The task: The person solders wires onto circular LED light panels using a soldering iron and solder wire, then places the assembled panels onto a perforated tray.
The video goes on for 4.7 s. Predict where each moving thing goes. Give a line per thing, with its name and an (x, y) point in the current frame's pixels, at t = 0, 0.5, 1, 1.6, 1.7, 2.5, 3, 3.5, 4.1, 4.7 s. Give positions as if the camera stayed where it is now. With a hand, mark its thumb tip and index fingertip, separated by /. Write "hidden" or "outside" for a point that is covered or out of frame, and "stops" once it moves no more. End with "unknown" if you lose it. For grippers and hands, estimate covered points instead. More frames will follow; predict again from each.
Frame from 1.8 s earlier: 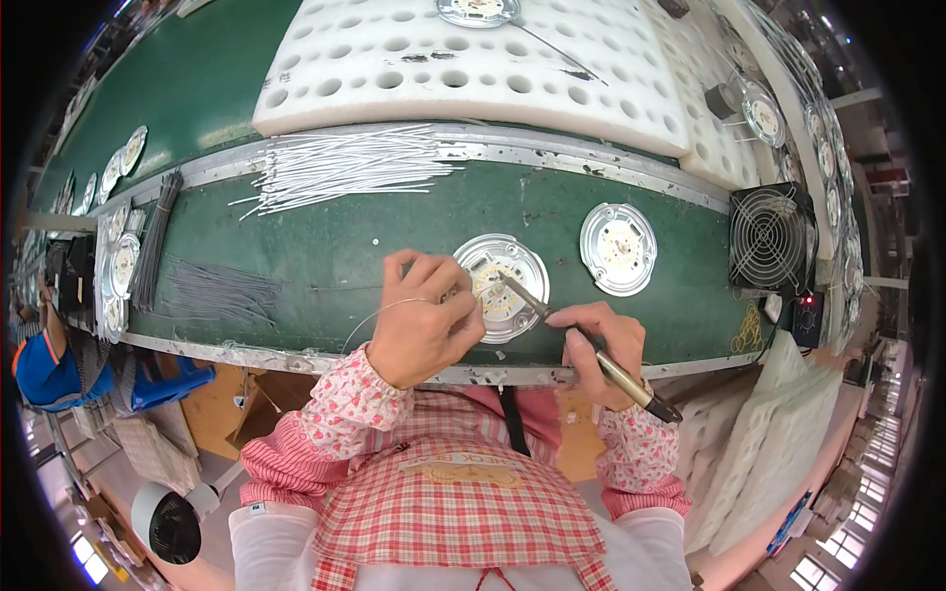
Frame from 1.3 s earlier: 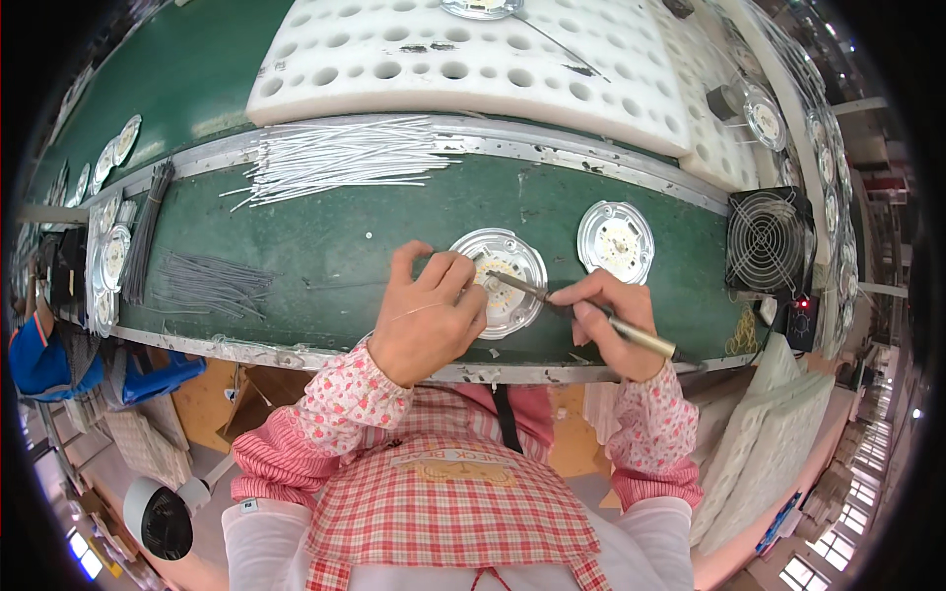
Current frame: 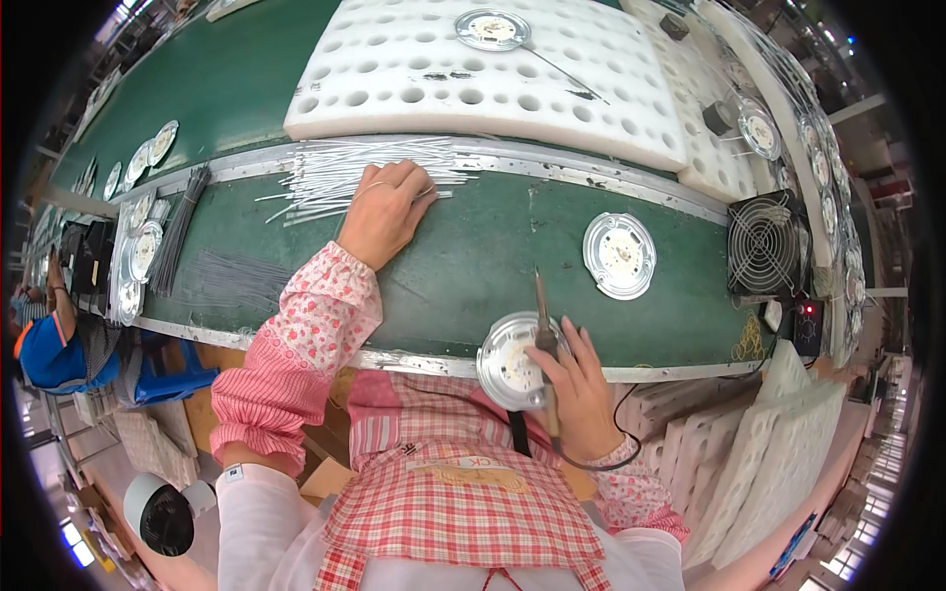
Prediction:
soldering iron: (547, 355) (586, 292) (580, 280) (556, 302) (567, 258) (559, 293) (579, 342) (578, 341) (581, 327) (584, 262)
thin solder wire: (377, 185) (427, 247) (431, 289) (421, 258) (419, 253) (420, 258) (430, 265) (440, 257) (415, 277) (343, 268)
round LED panel: (520, 361) (540, 267) (541, 272) (518, 287) (507, 284) (506, 278) (508, 279) (508, 279) (505, 279) (524, 250)
white wire: hidden (426, 267) (422, 281) (403, 285) (394, 282) (412, 250) stops
thin gray wire: (436, 393) (429, 219) (450, 225) (457, 224) (454, 220) (488, 206) (639, 85) stops
left hand: (426, 200)/(425, 191) (507, 268)/(504, 256) (515, 290)/(526, 282) (496, 293)/(501, 281) (485, 286)/(491, 272) (491, 283)/(484, 276) (491, 284)/(487, 278) (494, 279)/(490, 273) (464, 291)/(505, 269) (534, 235)/(524, 194)
right hand: (529, 395)/(538, 347) (544, 285)/(561, 263) (546, 296)/(570, 253) (494, 346)/(532, 267) (498, 338)/(546, 226) (520, 309)/(548, 256) (565, 331)/(555, 315) (564, 324)/(551, 311) (549, 318)/(561, 287) (515, 314)/(590, 226)

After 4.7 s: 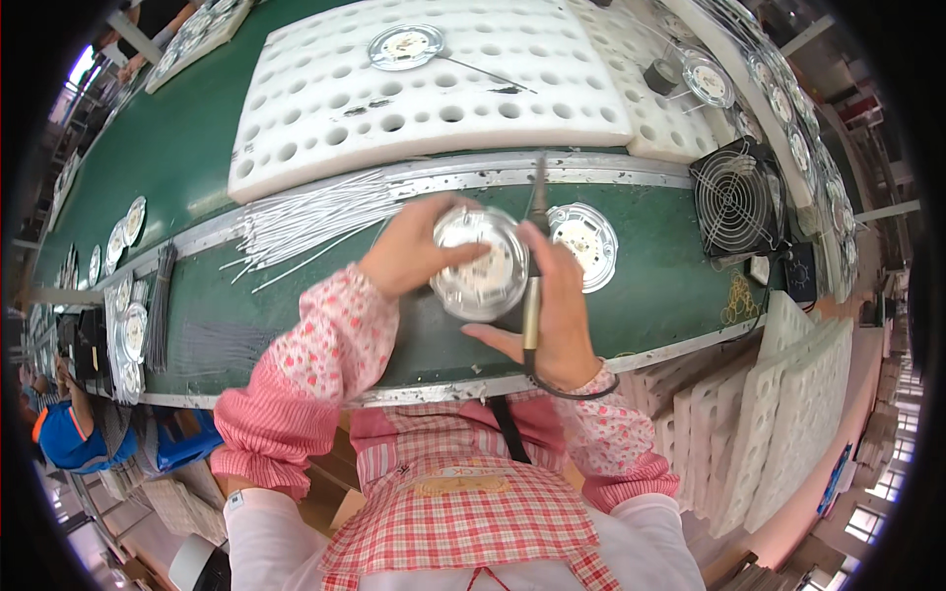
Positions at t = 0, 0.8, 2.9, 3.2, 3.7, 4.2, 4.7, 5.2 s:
soldering iron: (535, 266) (529, 267) (511, 303) (511, 293) (495, 294) (580, 339) (564, 341) (563, 340)
thin solder wire: (309, 318) (237, 324) (421, 308) (346, 309) (381, 328) (348, 326) (371, 320) (372, 319)
round LED panel: (479, 263) (487, 50) stops
round LED panel: (579, 247) (507, 278) (468, 312) (467, 308) (469, 296) stops
left hand: (482, 248)/(468, 206) (279, 322)/(276, 309) (445, 321)/(452, 307) (460, 311)/(453, 303) (444, 340)/(438, 329) (425, 331)/(409, 336) (450, 324)/(437, 327) (452, 321)/(440, 327)
right hand: (479, 330)/(531, 229) (493, 316)/(529, 224) (452, 395)/(502, 252) (453, 366)/(498, 263) (466, 335)/(469, 290) (549, 325)/(545, 302) (545, 326)/(538, 313) (543, 322)/(536, 314)

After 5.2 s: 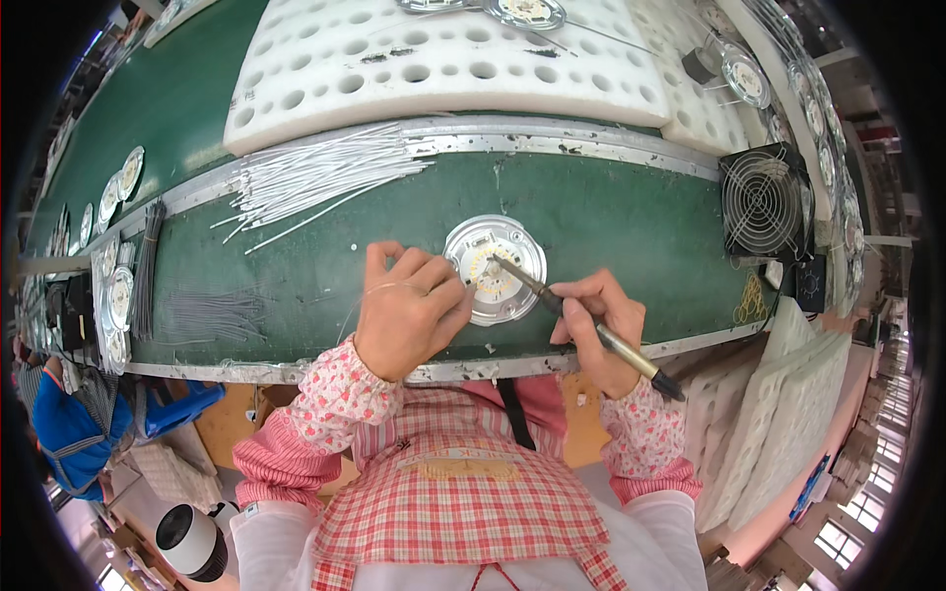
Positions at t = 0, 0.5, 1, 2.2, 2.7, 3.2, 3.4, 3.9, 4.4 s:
soldering iron: (585, 325) (582, 330) (582, 331) (583, 332) (589, 325) (596, 312) (588, 318) (603, 304) (538, 337)
thin solder wire: (378, 288) (376, 272) (376, 284) (377, 279) (390, 265) (397, 266) (397, 268) (388, 292) (327, 171)
round LED panel: (495, 269) (494, 269) (494, 269) (496, 271) (500, 269) (500, 269) (500, 269) (498, 269) (516, 330)
left hand: (467, 295)/(454, 300) (466, 319)/(467, 283) (464, 326)/(484, 263) (471, 321)/(491, 275) (467, 305)/(452, 307) (478, 299)/(454, 303) (473, 295)/(460, 295) (453, 295)/(487, 262) (390, 175)/(392, 156)
right hand: (566, 304)/(559, 294) (565, 310)/(559, 301) (564, 308)/(556, 300) (564, 306)/(557, 295) (579, 306)/(570, 298) (581, 290)/(569, 288) (578, 296)/(565, 293) (591, 287)/(578, 277) (509, 375)/(521, 323)

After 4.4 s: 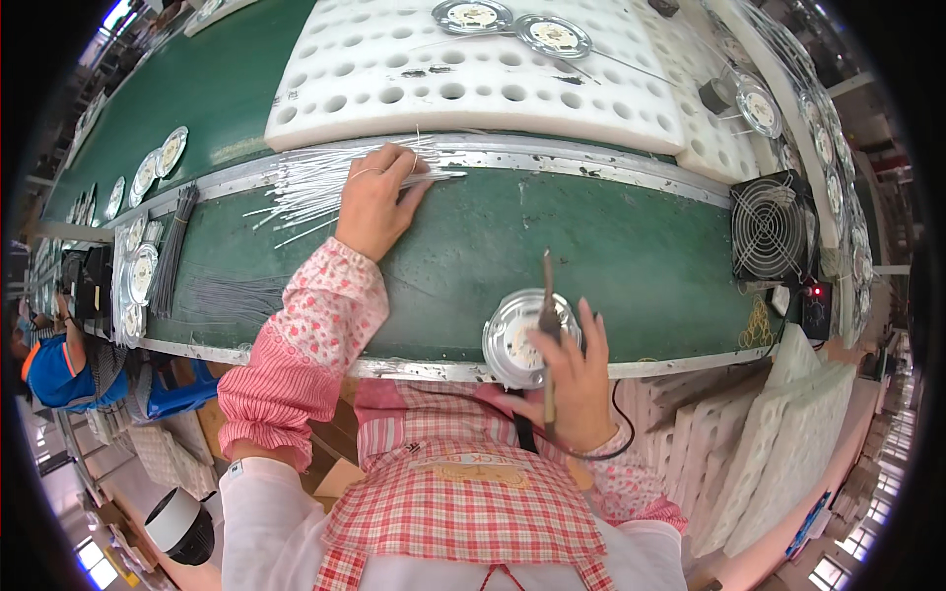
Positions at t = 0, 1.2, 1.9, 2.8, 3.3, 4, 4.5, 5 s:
soldering iron: (550, 347) (594, 292) (563, 266) (574, 284) (598, 338) (605, 328) (603, 342) (581, 264)
thin solder wire: (362, 174) (430, 279) (461, 281) (414, 252) (429, 247) (432, 245) (417, 280) hidden
round LED panel: (529, 338) (546, 278) (523, 294) (517, 279) (518, 281) (518, 281) (516, 281) (542, 269)
white wire: hidden (431, 270) (408, 279) (410, 247) (414, 250) (414, 250) (414, 250) (424, 246)
thin gray wire: hidden (480, 192) (535, 201) hidden hidden (611, 275) (611, 275) hidden
left hand: (421, 184)/(424, 167) (522, 292)/(529, 282) (491, 294)/(498, 278) (488, 277)/(471, 290) (494, 294)/(472, 300) (498, 287)/(480, 293) (472, 295)/(514, 270) (365, 154)/(365, 129)
right hand: (519, 383)/(535, 332) (557, 295)/(576, 265) (506, 355)/(541, 231) (527, 311)/(562, 257) (589, 324)/(576, 310) (605, 312)/(582, 306) (609, 327)/(590, 316) (525, 324)/(583, 234)

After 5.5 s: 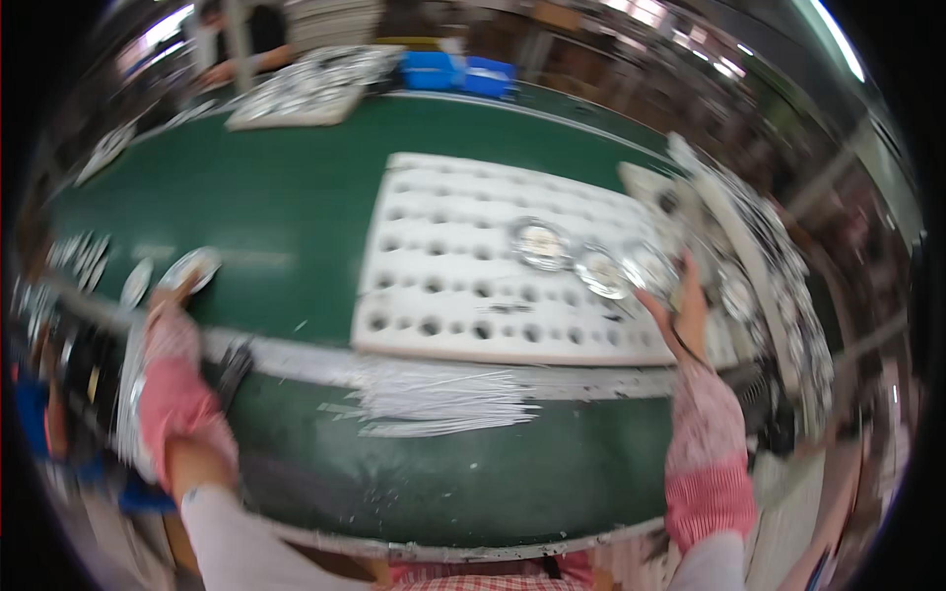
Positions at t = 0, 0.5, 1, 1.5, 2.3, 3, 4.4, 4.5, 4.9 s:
soldering iron: (684, 281) (700, 336) (662, 467) (675, 458) (587, 474) (604, 493) (592, 493) (586, 491) (627, 512)
thin solder wire: hidden hidden hidden (503, 502) (332, 480) (475, 498) hidden hidden (452, 487)
round LED panel: (649, 269) (611, 246) stops
round LED panel: hidden hidden (539, 485) (579, 483) (555, 489) (580, 501) (559, 497) stops
stack of round LED panels: (189, 273) (188, 276) (553, 432) (658, 424) stops
white wire: (587, 355) (653, 271) (653, 271) (653, 271) hidden hidden hidden hidden hidden
thin gray wire: hidden hidden hidden hidden (387, 463) (462, 501) hidden hidden hidden
left hand: (219, 267)/(177, 274) (178, 261)/(179, 276) (554, 449)/(540, 406) (549, 510)/(572, 483) (387, 476)/(392, 466) (553, 506)/(554, 499) (542, 494)/(543, 486) (553, 496)/(542, 476) (509, 473)/(503, 473)
right hand: (637, 293)/(684, 250) (666, 349)/(704, 307) (595, 505)/(673, 443) (648, 459)/(683, 431) (542, 521)/(577, 467) (618, 517)/(576, 455) (519, 532)/(592, 473) (520, 526)/(590, 474) (613, 504)/(612, 490)

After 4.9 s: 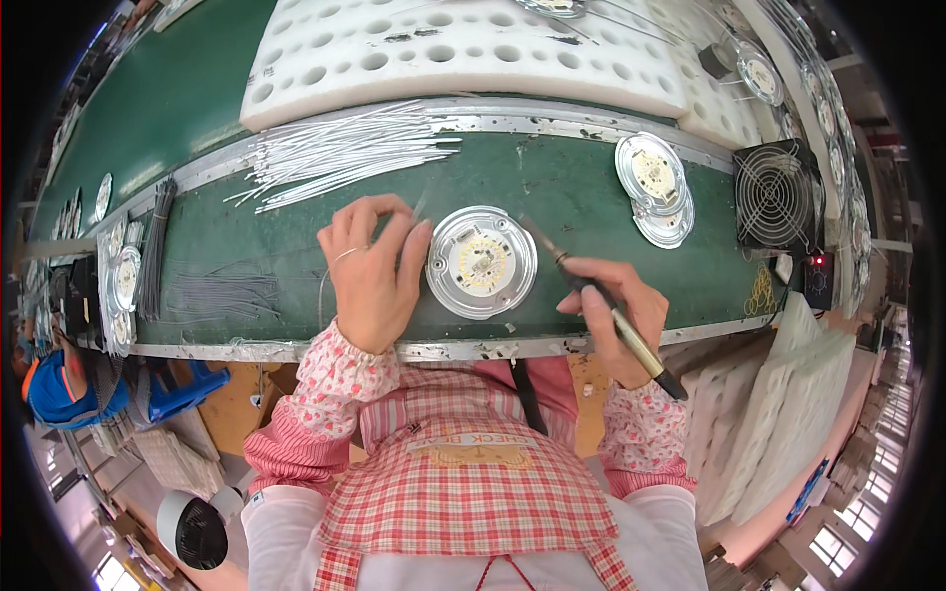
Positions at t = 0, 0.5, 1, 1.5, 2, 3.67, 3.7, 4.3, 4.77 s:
soldering iron: (603, 306) (581, 311) (588, 298) (586, 290) (520, 248) (555, 275) (556, 275) (560, 229) (589, 318)
thin solder wire: (344, 254) (375, 266) (385, 254) (383, 289) (395, 283) (408, 240) (409, 233) (400, 218) (405, 231)
round LED panel: (480, 262) (480, 262) (480, 262) (485, 256) (481, 256) (519, 254) (517, 253) (506, 238) (504, 251)
thin gray wire: hidden (340, 272) (340, 272) (340, 272) (340, 272) (501, 182) (496, 174) hidden hidden
left hand: (423, 232)/(416, 233) (463, 286)/(450, 293) (470, 276)/(460, 282) (452, 284)/(470, 250) (442, 281)/(476, 245) (497, 253)/(509, 238) (492, 253)/(504, 236) (515, 249)/(484, 228) (480, 258)/(475, 258)
right hand: (582, 290)/(578, 266) (559, 299)/(549, 285) (567, 280)/(556, 271) (573, 270)/(558, 265) (479, 303)/(501, 220) (503, 306)/(541, 230) (494, 320)/(532, 234) (491, 285)/(559, 186) (564, 301)/(564, 276)

